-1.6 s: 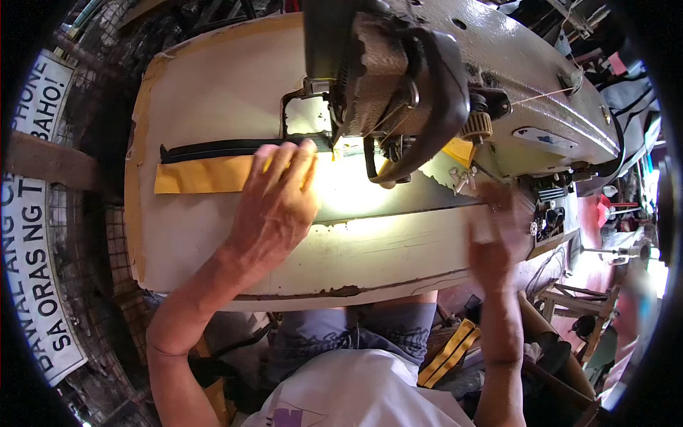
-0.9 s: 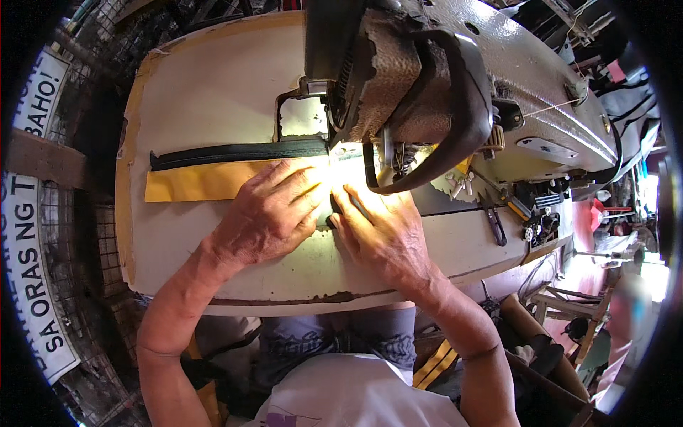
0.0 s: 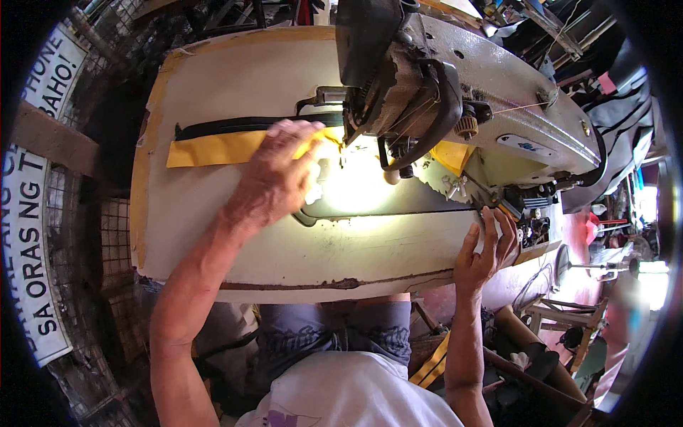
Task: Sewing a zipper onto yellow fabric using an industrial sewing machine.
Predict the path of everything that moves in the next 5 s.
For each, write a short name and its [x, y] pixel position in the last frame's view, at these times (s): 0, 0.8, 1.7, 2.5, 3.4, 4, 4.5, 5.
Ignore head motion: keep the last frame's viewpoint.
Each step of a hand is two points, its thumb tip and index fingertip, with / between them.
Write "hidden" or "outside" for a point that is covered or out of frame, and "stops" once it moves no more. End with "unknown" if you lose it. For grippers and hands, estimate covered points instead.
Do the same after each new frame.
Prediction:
yellow fabric strip with black zipper sewn on: [251, 142] [263, 132] [239, 133] [247, 135] [261, 145] stops
yellow fabric strip: hidden hidden hidden hidden [188, 318] [188, 318] [188, 318] [185, 298]
left hand: [307, 163]/[323, 138] [196, 141]/[177, 124] [174, 126]/[184, 124] [168, 123]/[179, 134] [145, 133]/[142, 127] [159, 184]/[156, 170] [154, 289]/[153, 287] [189, 293]/[183, 292]
right hand: [478, 228]/[486, 210] [401, 237]/[396, 218] [249, 179]/[274, 123] [248, 180]/[271, 124] [437, 240]/[441, 228] [418, 389]/[411, 368] [361, 327]/[357, 300] [454, 214]/[452, 201]

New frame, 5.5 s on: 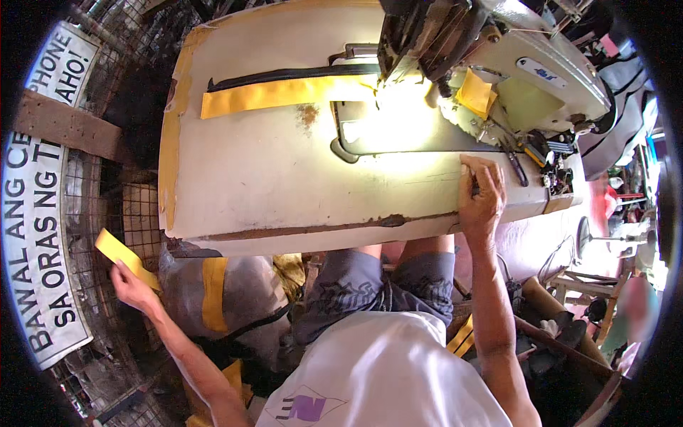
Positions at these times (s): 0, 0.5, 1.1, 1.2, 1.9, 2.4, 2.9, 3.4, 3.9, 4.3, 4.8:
yellow fabric strip: [126, 259] [284, 152] [288, 127] [287, 129] [285, 117] [282, 116] [288, 103] [293, 108] stops
left hand: [123, 265]/[125, 264] [349, 166]/[345, 147] [359, 141]/[369, 121] [359, 141]/[368, 122] [359, 130]/[371, 111] [353, 128]/[363, 111] [201, 130]/[198, 123] [207, 127]/[204, 118] [196, 124]/[191, 116] [197, 126]/[193, 119] [377, 251]/[385, 223]
right hand: [468, 172]/[466, 160] [401, 186]/[400, 158] [374, 168]/[381, 128] [374, 170]/[380, 129] [388, 172]/[391, 135] [501, 223]/[504, 210] [489, 309]/[495, 302] [556, 380]/[556, 380] [540, 388]/[537, 390] [552, 405]/[550, 407] [534, 300]/[543, 280]

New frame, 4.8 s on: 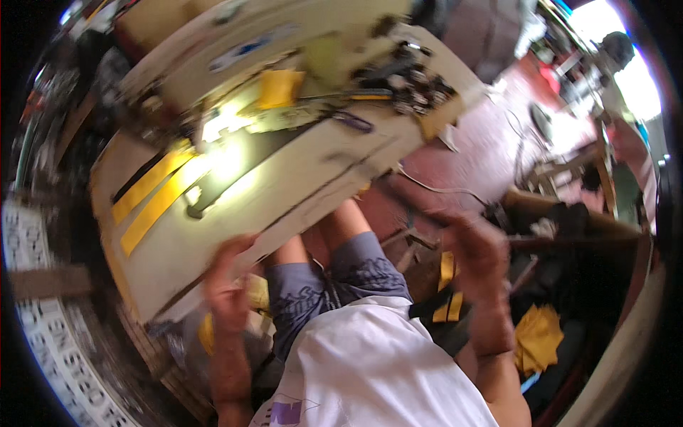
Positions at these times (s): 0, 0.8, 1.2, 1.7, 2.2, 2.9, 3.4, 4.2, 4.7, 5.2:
black zipper: [418, 211] [162, 224] [158, 224] [171, 207] [175, 213] [175, 211] [177, 215] [179, 217] [183, 216] [175, 226]
left hand: [245, 271]/[247, 245] [207, 193]/[214, 169] [206, 192]/[218, 174] [227, 177]/[228, 161] [246, 217]/[239, 198] [249, 222]/[243, 205] [249, 223]/[244, 209] [254, 224]/[250, 211] [251, 222]/[241, 209] [235, 218]/[234, 200]
right hand: [437, 237]/[432, 212] [297, 185]/[283, 174] [253, 170]/[243, 162] [249, 173]/[244, 162] [264, 206]/[246, 190] [255, 202]/[251, 192] [255, 198]/[254, 188] [255, 191]/[257, 182] [253, 190]/[242, 178] [232, 191]/[233, 187]

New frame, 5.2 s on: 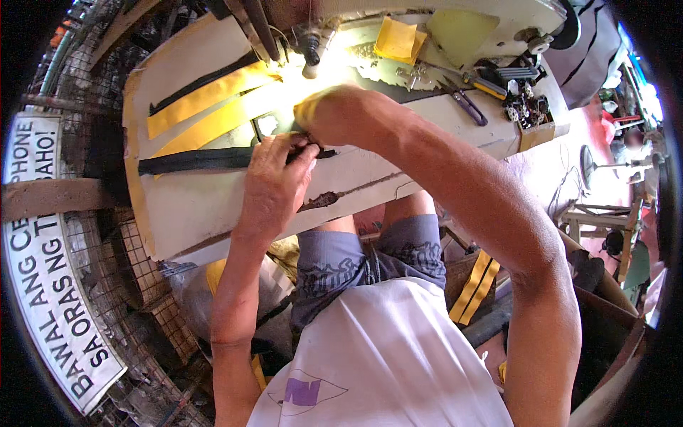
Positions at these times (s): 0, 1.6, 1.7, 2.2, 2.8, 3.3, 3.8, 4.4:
black zipper: [229, 158] [318, 135] [318, 135] [313, 136] [326, 171] [249, 169] [211, 155] [213, 156]
left hand: [309, 166]/[317, 146] [320, 167]/[328, 142] [321, 167]/[327, 143] [321, 168]/[320, 143] [312, 177]/[317, 169] [208, 208]/[208, 199] [291, 136]/[295, 116] [292, 139]/[295, 115]
right hand: [312, 135]/[314, 129] [360, 132]/[334, 130] [364, 132]/[334, 130] [356, 180]/[344, 160] [337, 180]/[335, 164] [319, 127]/[329, 122] [308, 108]/[312, 96] [311, 115]/[304, 106]

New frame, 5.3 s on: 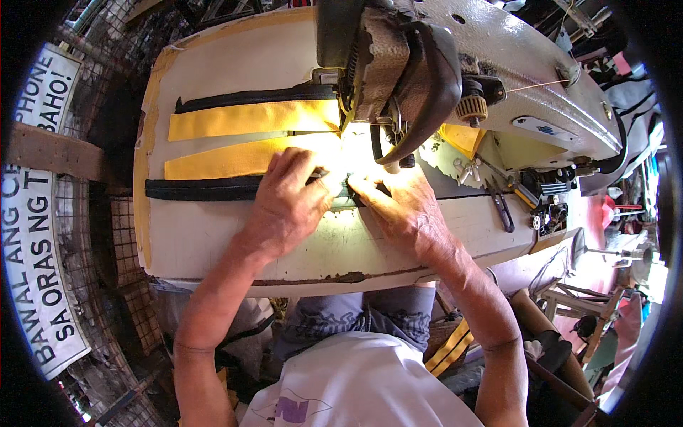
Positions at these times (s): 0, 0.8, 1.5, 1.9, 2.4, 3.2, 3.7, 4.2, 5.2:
black zipper: [241, 189] [232, 187] [228, 191] [228, 196] [226, 198] [228, 193] stops
left hand: [328, 193]/[340, 172] [330, 174]/[336, 154] [331, 179]/[341, 159] [328, 183]/[341, 164] [327, 181]/[340, 162] [324, 190]/[338, 168] [322, 188]/[337, 166] [324, 185]/[336, 165] [325, 183]/[340, 159]
right hand: [369, 203]/[356, 183] [362, 184]/[349, 169] [363, 183]/[353, 166] [369, 190]/[354, 165] [369, 190]/[351, 164] [365, 193]/[355, 170] [365, 197]/[354, 174] [363, 197]/[353, 174] [373, 189]/[355, 165]

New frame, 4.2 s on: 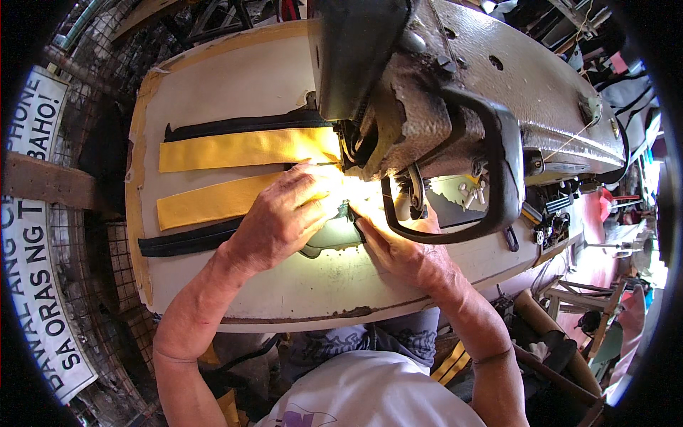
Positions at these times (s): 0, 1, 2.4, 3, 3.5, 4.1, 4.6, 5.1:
yellow fabric strip: [244, 195] [244, 193] [241, 178] [237, 175] [312, 273] [347, 322] [333, 263] [334, 260]
black zipper: [226, 232] [228, 228] [229, 212] [225, 209] [375, 304] [373, 286] [367, 263] [363, 265]
left hand: [327, 221]/[338, 200] [326, 217]/[341, 190] [321, 201]/[334, 178] [322, 198]/[331, 178] [374, 220]/[347, 187] [364, 218]/[347, 180] [321, 212]/[333, 187] [330, 218]/[339, 192]
right hand: [367, 228]/[356, 205] [376, 218]/[357, 195] [620, 156]/[627, 141] [624, 129]/[621, 118] [632, 160]/[637, 151] [375, 228]/[368, 201] [367, 227]/[354, 198] [368, 232]/[353, 198]

